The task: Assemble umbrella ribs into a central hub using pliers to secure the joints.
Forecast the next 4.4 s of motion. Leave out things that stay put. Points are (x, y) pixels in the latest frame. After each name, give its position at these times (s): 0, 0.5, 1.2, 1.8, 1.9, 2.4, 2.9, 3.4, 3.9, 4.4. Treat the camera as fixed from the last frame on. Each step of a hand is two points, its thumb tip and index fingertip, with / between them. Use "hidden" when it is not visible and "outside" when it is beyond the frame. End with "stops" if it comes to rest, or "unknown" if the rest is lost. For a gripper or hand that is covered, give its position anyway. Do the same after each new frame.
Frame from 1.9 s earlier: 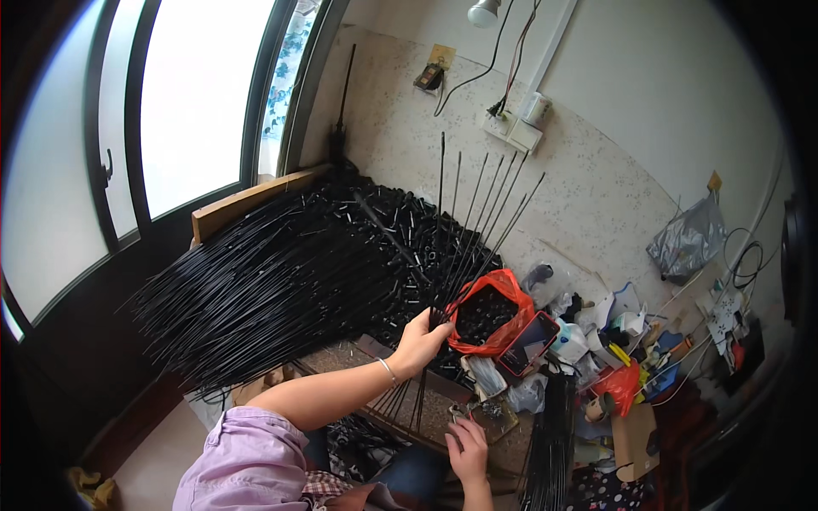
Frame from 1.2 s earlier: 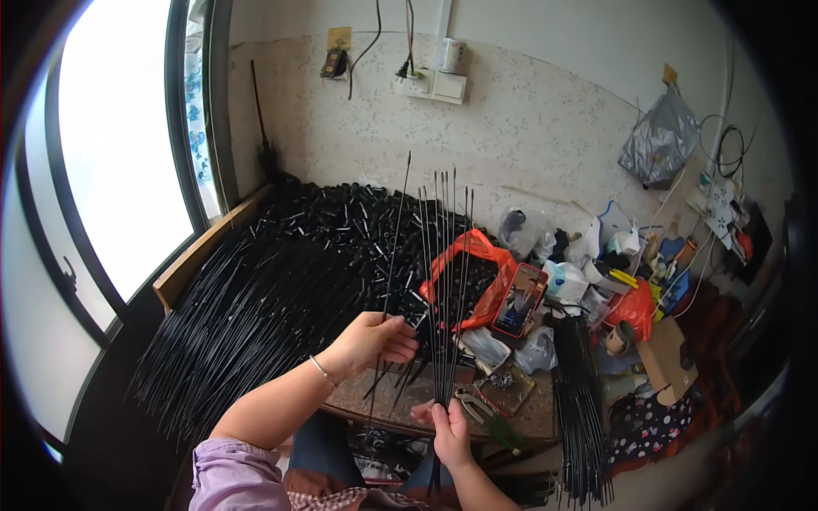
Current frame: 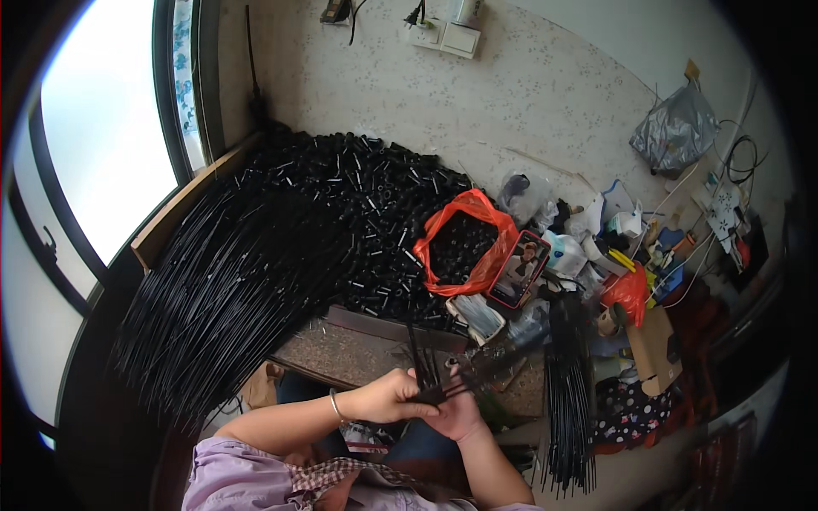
bundle of black umbrella ribs: (435, 381) (414, 379) (402, 366) (400, 371) (398, 371) (400, 341) (403, 332) (395, 364) (405, 367) (411, 381)
thin metal tie wire: hidden hidden hidden hidden hidden hidden hidden (459, 320) (447, 374) (437, 381)
left hand: (428, 415)/(439, 408) (404, 398)/(408, 364) (405, 410)/(424, 393) (400, 415)/(420, 402) (398, 414)/(419, 401) (423, 403)/(437, 395) (421, 395)/(440, 385) (426, 377)/(433, 369) (435, 387)/(443, 374) (437, 403)/(441, 390)
right hand: (460, 367)/(421, 369) (497, 310)/(433, 314) (449, 362)/(403, 354) (402, 431)/(390, 411) (404, 426)/(391, 409) (457, 305)/(448, 301) (473, 321)/(477, 322) (473, 331)/(473, 324) (464, 389)/(457, 376) (452, 388)/(445, 375)

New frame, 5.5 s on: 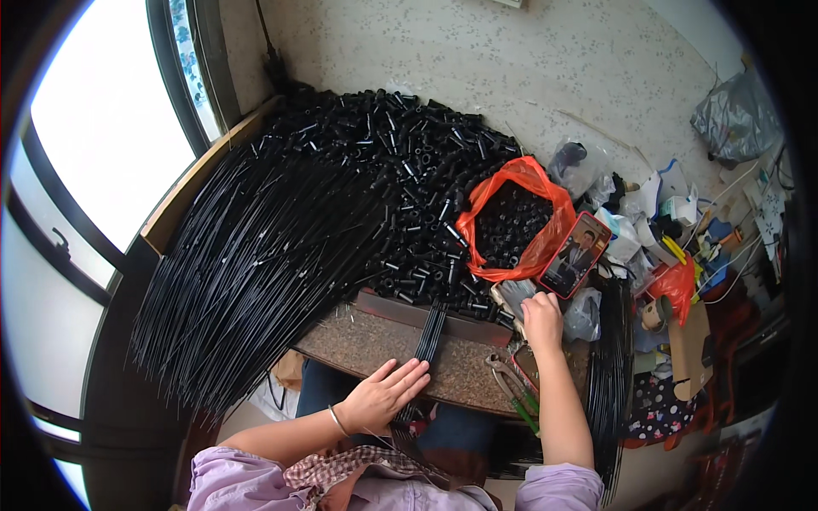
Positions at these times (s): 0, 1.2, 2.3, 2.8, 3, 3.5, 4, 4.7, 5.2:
bundle of black umbrella ribs: (412, 399) (405, 404) (404, 415) (405, 415) (404, 416) (408, 416) (407, 421) stops
thin metal tie wire: hidden (432, 315) (453, 316) (471, 316) (465, 319) (463, 318) (460, 318) (454, 318) (452, 318)
left hand: (403, 410)/(427, 374) (406, 409)/(430, 374) (405, 413)/(428, 375) (405, 415)/(430, 375) (406, 418)/(430, 376) (406, 415)/(431, 377) (404, 421)/(430, 385) (401, 420)/(429, 386) (405, 428)/(429, 386)
right hand: (523, 307)/(524, 307) (442, 325)/(441, 320) (465, 319)/(460, 316) (483, 320)/(481, 315) (482, 327)/(475, 321) (527, 306)/(530, 302) (484, 323)/(478, 318) (471, 320)/(468, 316) (470, 322)/(467, 315)

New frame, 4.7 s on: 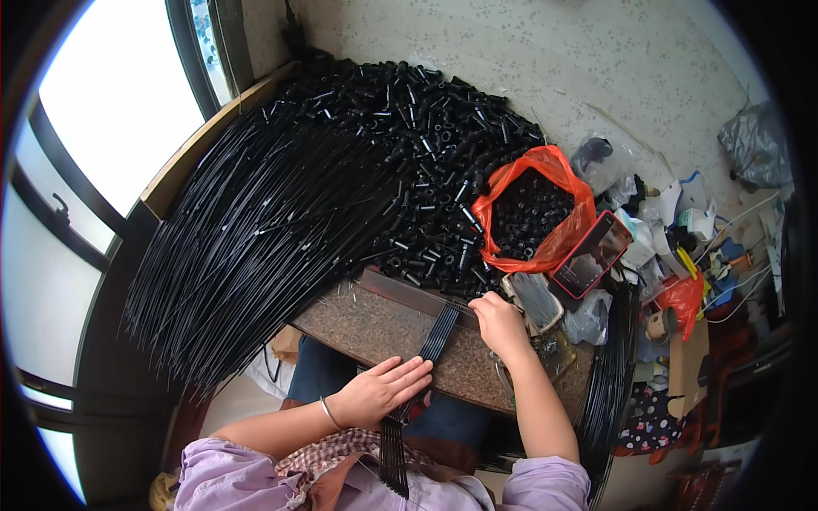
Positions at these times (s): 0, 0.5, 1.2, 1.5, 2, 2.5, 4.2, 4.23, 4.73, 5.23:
bundle of black umbrella ribs: (400, 409) (399, 414) (425, 447) (498, 504) (459, 387) (414, 419) (406, 446) (405, 447) (393, 460) (386, 460)
long black plastic runner hub: hidden hidden hidden hidden hidden hidden (411, 339) (409, 342) (365, 338) (375, 366)
short black plastic notch hub: hidden hidden hidden hidden hidden hidden hidden hidden (381, 346) (412, 381)
left hand: (396, 408)/(429, 375) (399, 417)/(429, 376) (422, 433)/(444, 390) (446, 456)/(456, 435) (426, 387)/(465, 388) (470, 385)/(478, 367) (416, 330)/(412, 315) (413, 339)/(409, 326) (398, 355)/(396, 349) (400, 387)/(410, 375)
right hand: (478, 310)/(475, 305) (476, 311)/(474, 303) outside unknown

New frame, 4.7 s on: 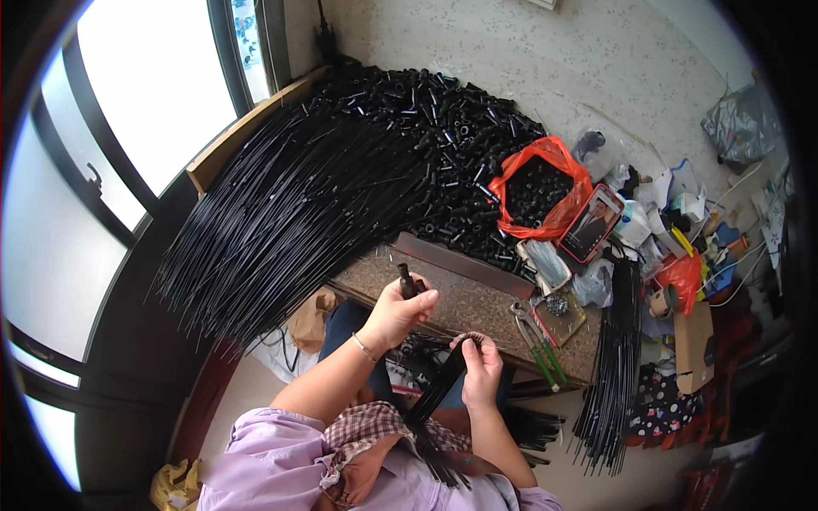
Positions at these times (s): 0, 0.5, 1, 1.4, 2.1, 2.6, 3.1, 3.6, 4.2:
long black plastic runner hub: (406, 281) (413, 310) (416, 308) (413, 311) (436, 332) (414, 319) (460, 307) (467, 308) (467, 320)
short black plastic notch hub: (421, 287) (446, 324) (450, 323) (451, 325) (459, 323) (439, 337) hidden hidden hidden
left hand: (435, 295)/(433, 292) (436, 329)/(444, 319) (440, 328)/(445, 317) (440, 331)/(446, 318) (453, 334)/(452, 319) (434, 343)/(436, 333) (478, 304)/(487, 304) (470, 325)/(458, 310) (459, 341)/(462, 327)
right hand: (466, 341)/(462, 338) (458, 339)/(465, 334) (457, 338)/(464, 333) (457, 340)/(464, 333) (461, 338)/(458, 334) (449, 349)/(430, 346) (454, 345)/(449, 343) (456, 345)/(450, 341) (461, 351)/(451, 344)

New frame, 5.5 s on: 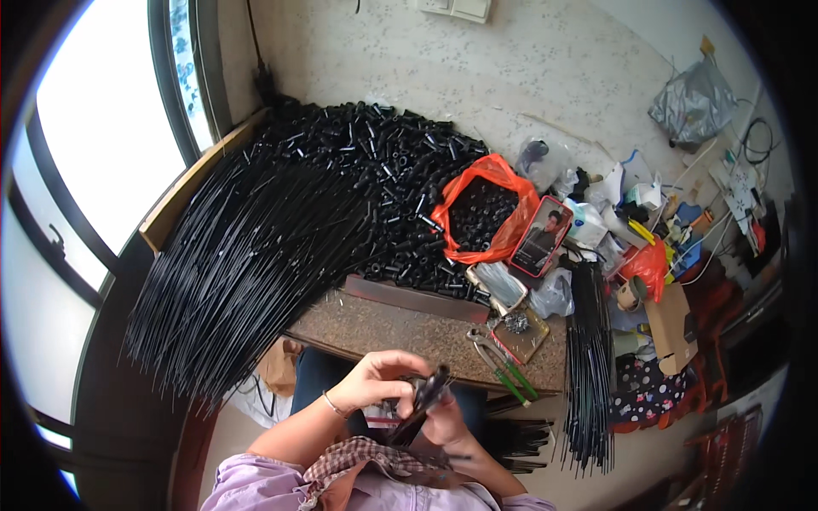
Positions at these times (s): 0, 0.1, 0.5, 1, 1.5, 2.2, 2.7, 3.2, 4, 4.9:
bundle of black umbrella ribs: (412, 422) (419, 399) (394, 401) (387, 397) (392, 391) (389, 381) (402, 380) (387, 344) (370, 341) (373, 342)
green-handled pliers: (498, 363) (498, 363) (498, 363) (498, 363) (498, 363) (498, 363) (497, 359) (469, 356) (430, 399) (438, 403)
long black plastic runner hub: (435, 385) (453, 347) (417, 359) (408, 351) (407, 349) (395, 363) (409, 372) (399, 322) (389, 319) (396, 309)
left hand: (398, 398)/(411, 374) (387, 387)/(415, 338) (414, 389)/(409, 369) (403, 384)/(408, 358) (410, 399)/(414, 362) (409, 391)/(413, 379) (428, 397)/(421, 378) (429, 402)/(418, 290) (422, 391)/(398, 323) (411, 411)/(407, 330)
right hand: (419, 407)/(414, 395) (435, 381)/(434, 375) (406, 394)/(408, 381) (402, 385)/(409, 382) (400, 383)/(414, 373) (398, 387)/(415, 356) (471, 396)/(484, 378) (472, 416)/(475, 406) (437, 441)/(443, 405) (442, 470)/(422, 462)

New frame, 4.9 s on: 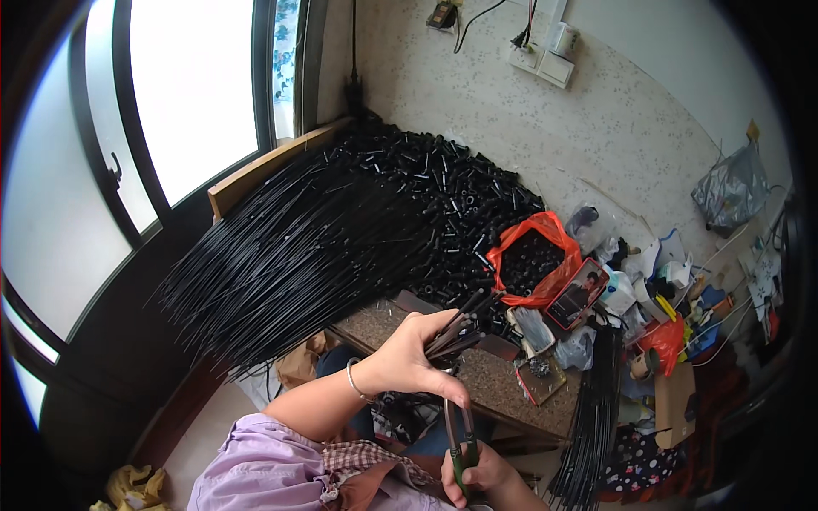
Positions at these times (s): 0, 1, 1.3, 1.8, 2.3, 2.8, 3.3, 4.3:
bundle of black umbrella ribs: (445, 342) (434, 333) (429, 350) (428, 355) (428, 357) (405, 356) (410, 341) (430, 343)
green-handled pliers: (459, 422) (459, 403) (453, 409) (453, 411) (450, 414) (479, 392) (466, 404) (448, 417)
long black plastic runner hub: (470, 319) (453, 302) (443, 323) (440, 337) (441, 336) (412, 325) (420, 325) (451, 330)
left hand: (464, 402)/(471, 339) (481, 381)/(467, 348) (471, 376)/(460, 350) (470, 384)/(454, 356) (467, 383)/(455, 351) (434, 370)/(422, 349) (434, 362)/(426, 346) (456, 358)/(450, 343)
right hand: (459, 473)/(440, 465) (429, 437)/(430, 430) (435, 435)/(441, 428) (435, 440)/(442, 437) (436, 444)/(444, 432) (476, 437)/(480, 419) (486, 440)/(494, 432) (447, 456)/(449, 432)

